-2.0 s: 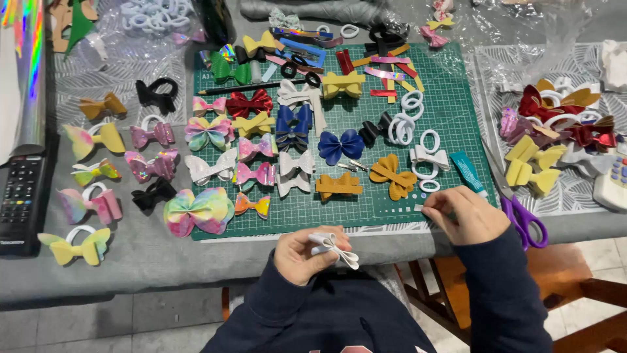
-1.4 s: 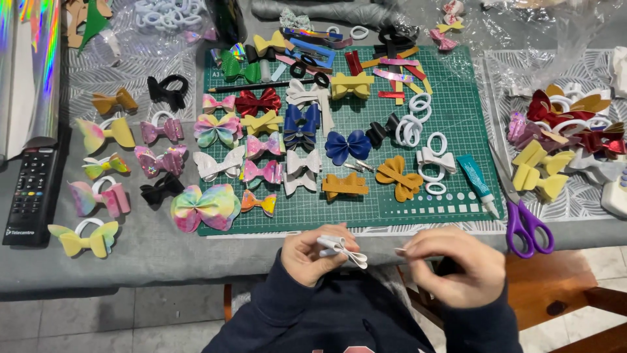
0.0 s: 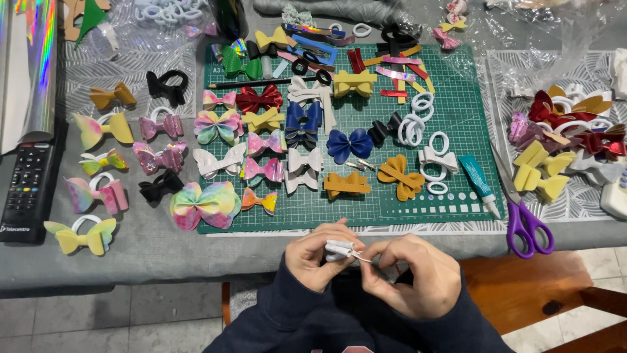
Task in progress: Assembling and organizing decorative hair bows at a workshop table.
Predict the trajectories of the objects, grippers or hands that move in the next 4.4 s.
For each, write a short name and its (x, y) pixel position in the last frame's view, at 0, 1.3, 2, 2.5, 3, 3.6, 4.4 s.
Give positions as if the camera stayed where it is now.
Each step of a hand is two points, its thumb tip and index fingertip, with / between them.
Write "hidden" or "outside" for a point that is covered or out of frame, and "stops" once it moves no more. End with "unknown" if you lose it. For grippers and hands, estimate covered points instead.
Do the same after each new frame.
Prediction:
left hand: (356, 259)/(355, 244) (355, 257)/(355, 243) (355, 256)/(355, 242) (354, 256)/(354, 242) (354, 255)/(355, 241) (352, 254)/(352, 240) (335, 250)/(340, 241)
right hand: (361, 262)/(387, 254) (362, 261)/(386, 252) (361, 259)/(386, 258) (362, 260)/(384, 256) (361, 258)/(384, 254) (364, 258)/(383, 260) (369, 293)/(375, 280)

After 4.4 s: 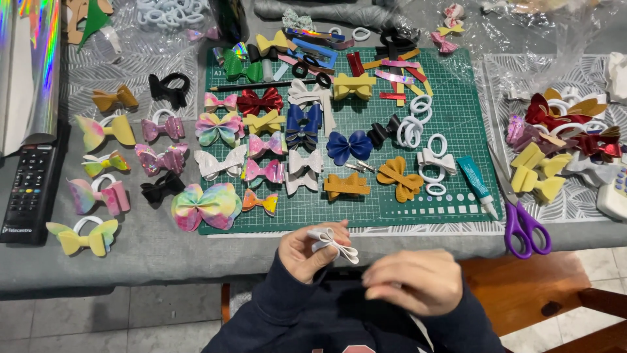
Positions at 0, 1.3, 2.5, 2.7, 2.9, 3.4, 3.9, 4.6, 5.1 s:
white looped bow: (335, 245) (333, 247) (301, 240) stops
small mustard bow: (347, 187) (347, 187) (343, 201) (344, 209) stops
small mustard bow: (347, 181) (347, 181) (346, 196) (347, 204) (347, 205) (345, 182) stops
mustard strip: (348, 188) (348, 188) (342, 196) (346, 205) (347, 205) (348, 208) (346, 207) (344, 181) (347, 182)
left hand: (335, 250)/(340, 241) (335, 252)/(339, 241) (303, 246)/(308, 235) stops
right hand: (368, 291)/(374, 279) (380, 245)/(390, 254) (350, 214)/(348, 184) (349, 230)/(354, 195) (352, 223)/(356, 195) (354, 198)/(353, 175) (363, 226)/(368, 206) (360, 192)/(367, 177) (365, 191)/(371, 177)

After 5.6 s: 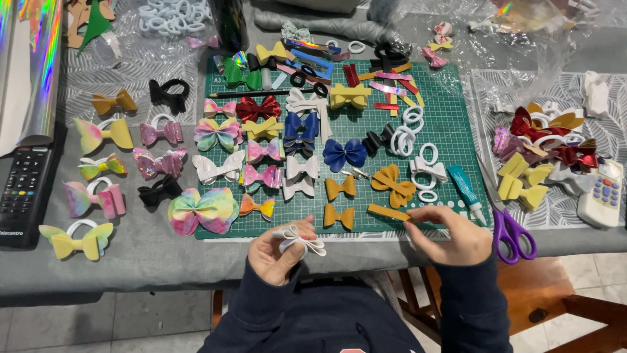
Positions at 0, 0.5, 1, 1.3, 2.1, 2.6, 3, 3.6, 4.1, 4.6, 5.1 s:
white looped bow: (301, 241) (297, 240) (293, 239) (291, 241) (288, 248) (284, 242) (318, 243) (307, 242) (291, 239) stops
left hand: (301, 246)/(305, 235) (298, 245)/(302, 235) (291, 243)/(295, 234) (289, 244)/(294, 235) (287, 253)/(290, 242) (285, 248)/(288, 236) (319, 248)/(323, 236) (308, 247)/(310, 237) (293, 244)/(294, 232) (296, 243)/(298, 232) (298, 243)/(300, 233)
right hand: (408, 222)/(416, 211) (352, 232)/(354, 213) (358, 217)/(354, 209) (356, 207)/(357, 195) (352, 247)/(351, 230) (338, 291)/(333, 276) (347, 277)/(359, 262) (370, 220)/(381, 208) (357, 227)/(345, 212) (347, 235)/(342, 209) (337, 248)/(341, 213)

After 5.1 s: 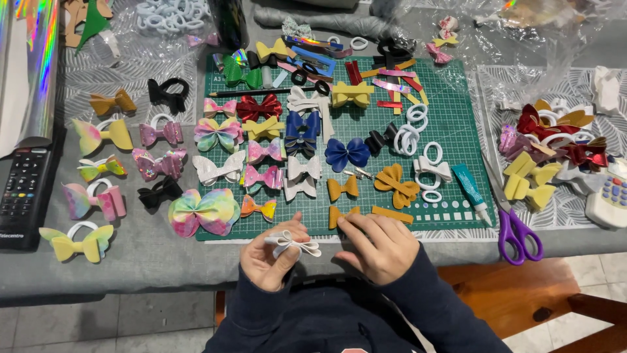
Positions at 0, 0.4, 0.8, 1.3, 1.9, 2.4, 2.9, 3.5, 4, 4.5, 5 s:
white looped bow: (294, 244) (295, 245) (319, 249) stops
left hand: (297, 248)/(299, 237) (297, 248)/(300, 237) (321, 255)/(324, 243) (320, 252)/(324, 242) (322, 254)/(327, 244) (322, 253)/(326, 244) (321, 253)/(325, 243) (322, 255)/(326, 243) (320, 252)/(324, 237) stops
right hand: (337, 254)/(342, 218) (341, 254)/(347, 220) (365, 262)/(372, 261) (356, 252)/(372, 256) (355, 251)/(372, 257) (354, 250)/(369, 254) (354, 251)/(369, 256) (354, 251)/(368, 257) (350, 271)/(360, 266) (340, 273)/(352, 263) (336, 274)/(351, 264)

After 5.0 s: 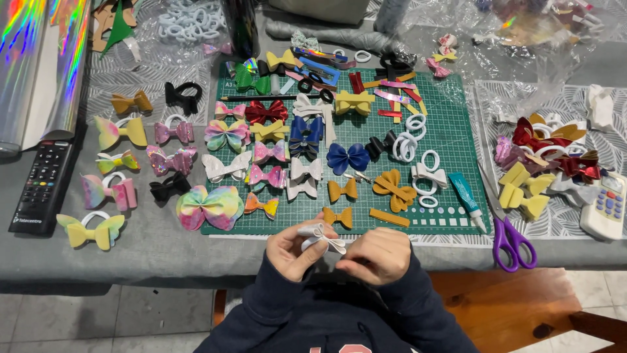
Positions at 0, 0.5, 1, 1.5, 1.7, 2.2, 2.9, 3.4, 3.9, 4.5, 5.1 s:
white hair tie: (427, 201) (427, 201) (427, 201) (427, 201) (431, 199) (432, 106) (367, 60) stops
right hand: (336, 265)/(350, 256) (331, 264)/(346, 254) (332, 260)/(345, 253) (413, 212)/(421, 209) (435, 206)/(440, 199) (433, 111)/(449, 106) (384, 70)/(393, 69) (349, 248)/(354, 221) (336, 246)/(345, 234) (336, 249)/(345, 237) (335, 251)/(345, 237)

